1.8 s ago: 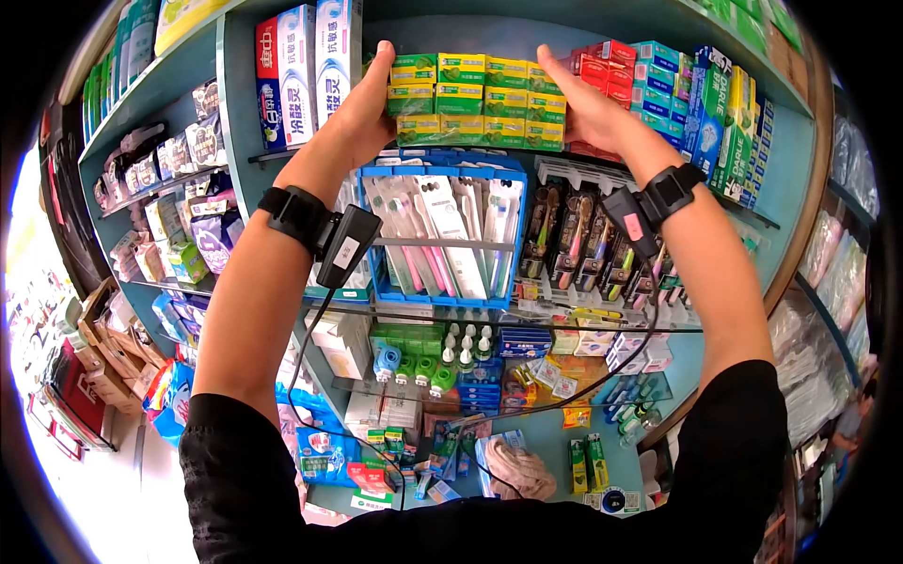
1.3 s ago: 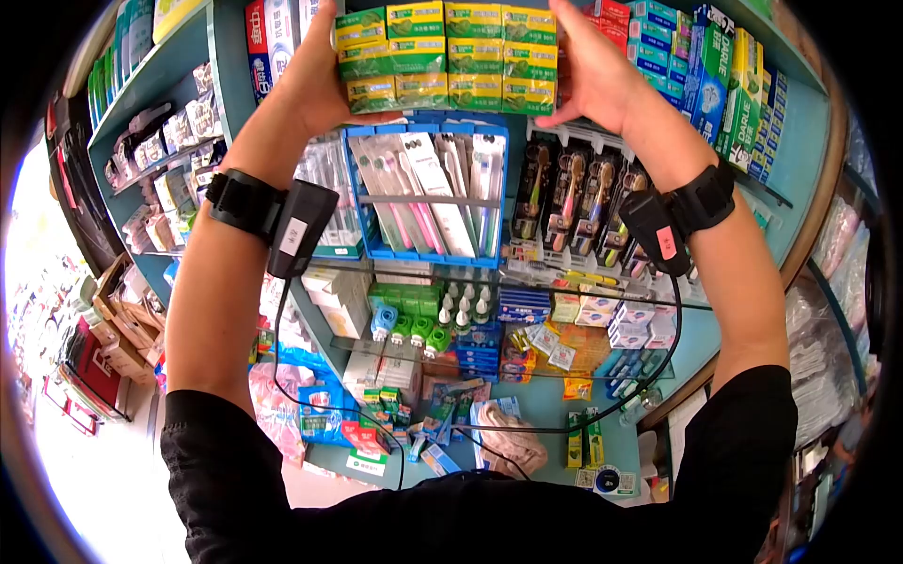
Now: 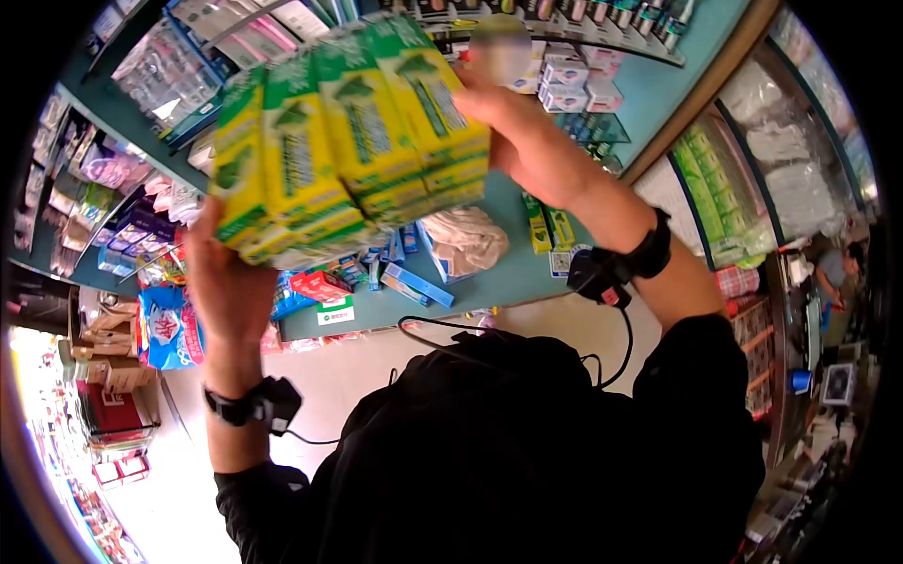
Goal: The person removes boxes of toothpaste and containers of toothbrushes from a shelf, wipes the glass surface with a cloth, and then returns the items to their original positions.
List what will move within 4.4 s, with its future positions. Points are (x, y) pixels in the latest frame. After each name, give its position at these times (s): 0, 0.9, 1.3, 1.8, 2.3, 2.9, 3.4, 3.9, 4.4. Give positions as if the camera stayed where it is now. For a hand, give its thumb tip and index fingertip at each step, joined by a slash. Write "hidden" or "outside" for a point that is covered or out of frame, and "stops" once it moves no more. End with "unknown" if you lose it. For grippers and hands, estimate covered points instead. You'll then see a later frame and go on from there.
bundle of green and yellow toothpaste boxes: (353, 138) (559, 208) (539, 205) (530, 213) (535, 214) (526, 213) stops
beige cleaning cloth: (464, 240) (464, 240) (464, 240) (464, 240) (464, 240) (465, 230) (433, 190) (417, 166) (355, 140)
left hand: (197, 210)/(246, 165) (532, 231)/(532, 215) (515, 225)/(520, 227) (509, 237)/(508, 240) (508, 247)/(501, 244) (471, 231)/(470, 203) (418, 203)/(405, 185) (373, 230)/(367, 200) (345, 193)/(333, 136)
right hand: (460, 98)/(422, 90) (597, 218)/(584, 198) (571, 210)/(562, 191) (560, 224)/(556, 202) (557, 227)/(557, 201) (562, 216)/(564, 198) (531, 176)/(512, 180) (435, 143)/(412, 130) (370, 122)/(333, 88)

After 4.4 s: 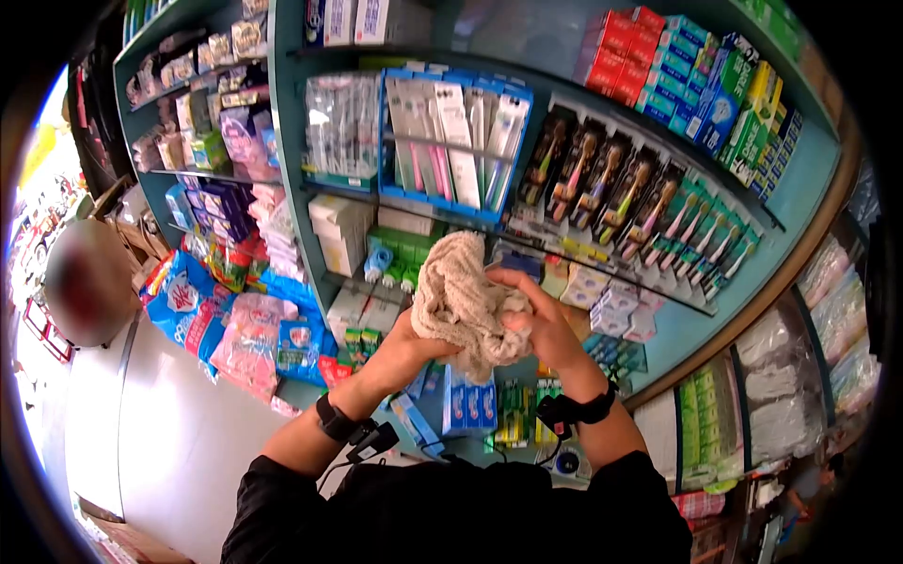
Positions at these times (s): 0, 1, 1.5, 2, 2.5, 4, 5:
beige cleaning cloth: (467, 305) (559, 42) (546, 65) (534, 58) (497, 52) (460, 48) (450, 43)
white and blue toothpaste box: (374, 20) (374, 20) (374, 20) (374, 20) (374, 20) (374, 20) outside
left hand: (458, 347)/(465, 300) (388, 86)/(397, 50) (410, 60)/(413, 38) (410, 65)/(411, 37) (412, 67)/(415, 38) (410, 66)/(412, 21) (387, 18)/(390, 11)
right hand: (502, 315)/(487, 271) (555, 30)/(569, 7) (526, 63)/(540, 55) (514, 55)/(514, 51) (475, 46)/(464, 41) (436, 45)/(438, 46) (458, 50)/(433, 29)

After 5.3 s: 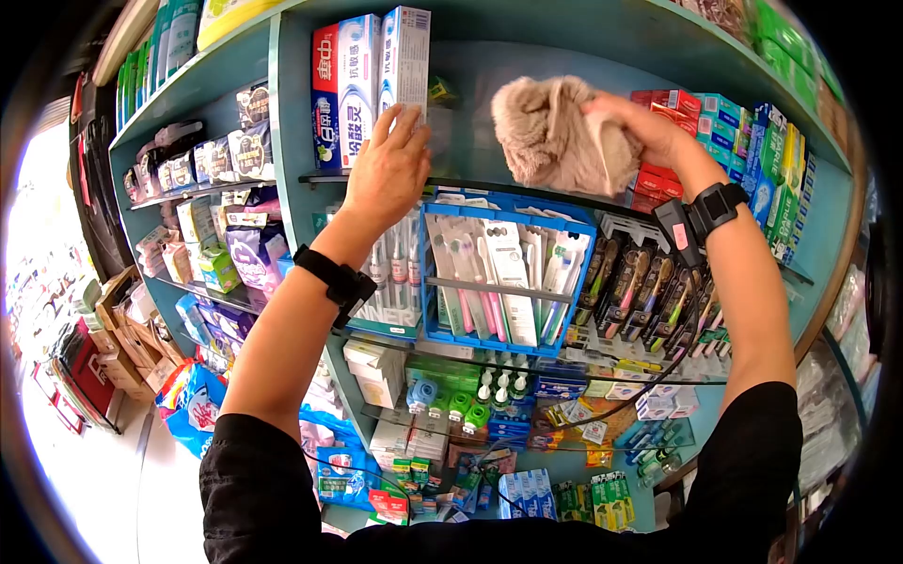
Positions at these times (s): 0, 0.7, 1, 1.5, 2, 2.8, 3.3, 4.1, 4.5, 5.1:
beige cleaning cloth: (560, 135) (504, 164) (571, 148) (560, 161) (560, 161) (542, 154) (557, 147) (578, 139) (562, 157) (560, 159)
white and blue toothpaste box: (405, 73) (405, 77) (412, 72) (415, 75) (426, 78) (367, 326) (309, 474) (340, 506) stops
left hand: (425, 150)/(426, 131) (425, 151)/(426, 130) (423, 152)/(432, 127) (439, 111)/(398, 57) (434, 117)/(388, 67) (325, 293)/(315, 263) (332, 490)/(317, 472) (342, 503)/(339, 506) (353, 511)/(337, 501) (350, 518)/(321, 502)
right hand: (587, 99)/(571, 112) (543, 174)/(546, 179) (597, 130)/(597, 136) (593, 170)/(593, 150) (594, 168)/(594, 149) (585, 168)/(578, 152) (578, 178)/(573, 161) (616, 153)/(621, 131) (588, 168)/(586, 152) (587, 173)/(594, 152)

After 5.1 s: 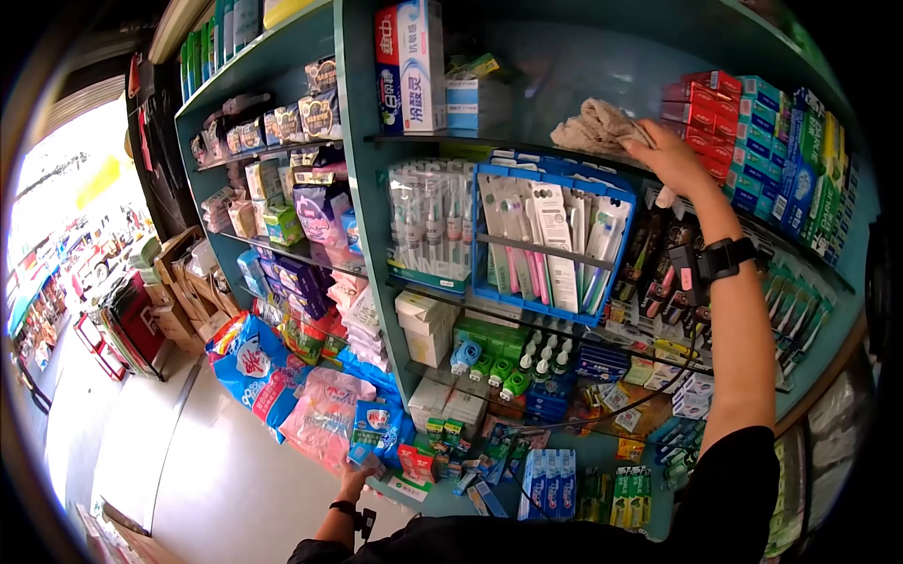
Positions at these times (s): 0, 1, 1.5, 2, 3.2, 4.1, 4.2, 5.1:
small pack of green and yellow toothpaste boxes: (478, 68) (478, 68) (498, 68) (495, 70) (515, 92) (513, 184) (512, 206) (406, 443)
left hand: (375, 470)/(351, 451) (514, 83)/(502, 43) (515, 76)/(480, 50) (488, 84)/(474, 66) (517, 86)/(494, 76) unknown

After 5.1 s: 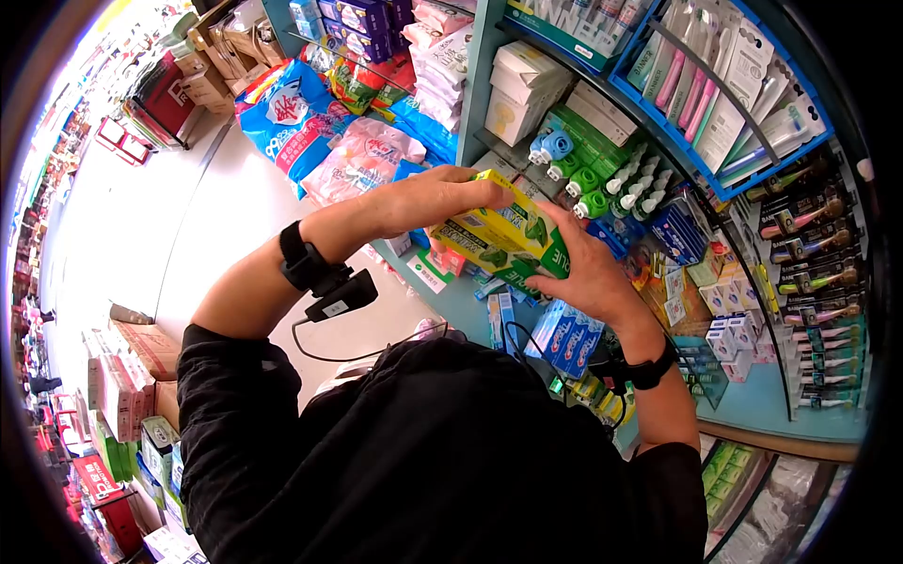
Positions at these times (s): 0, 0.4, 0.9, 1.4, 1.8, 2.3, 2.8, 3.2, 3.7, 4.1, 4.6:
small pack of green and yellow toothpaste boxes: (505, 235) (519, 272) (442, 278) (435, 258) (427, 255) (427, 255) (427, 255) (427, 255) hidden hidden hidden
left hand: (513, 189)/(500, 213) (521, 249)/(515, 202) (430, 284)/(421, 245) (426, 268)/(426, 247) (418, 263)/(426, 234) (460, 197)/(476, 163) unknown
right hand: (532, 284)/(541, 202) (519, 312)/(528, 242) (562, 290)/(562, 259) (590, 309)/(590, 288) (601, 301)/(601, 280) (717, 268)/(720, 236) unknown

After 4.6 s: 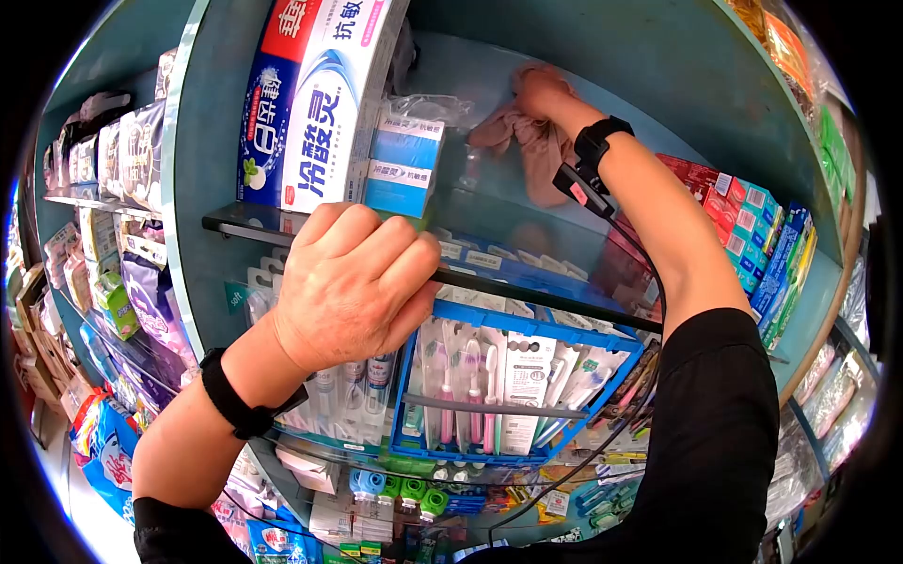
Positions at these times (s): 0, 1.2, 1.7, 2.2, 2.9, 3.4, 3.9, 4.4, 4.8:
beige cleaning cloth: (528, 138) (525, 156) (507, 136) (500, 190) (579, 188) (555, 206) (533, 204) (521, 211) (561, 263)
right hand: (524, 96)/(531, 83) (514, 135)/(487, 109) (501, 120)/(472, 96) (478, 191)/(460, 187) (594, 164)/(575, 135) (544, 203)/(517, 206) (494, 203)/(488, 201) (510, 213)/(455, 204) (584, 268)/(491, 263)

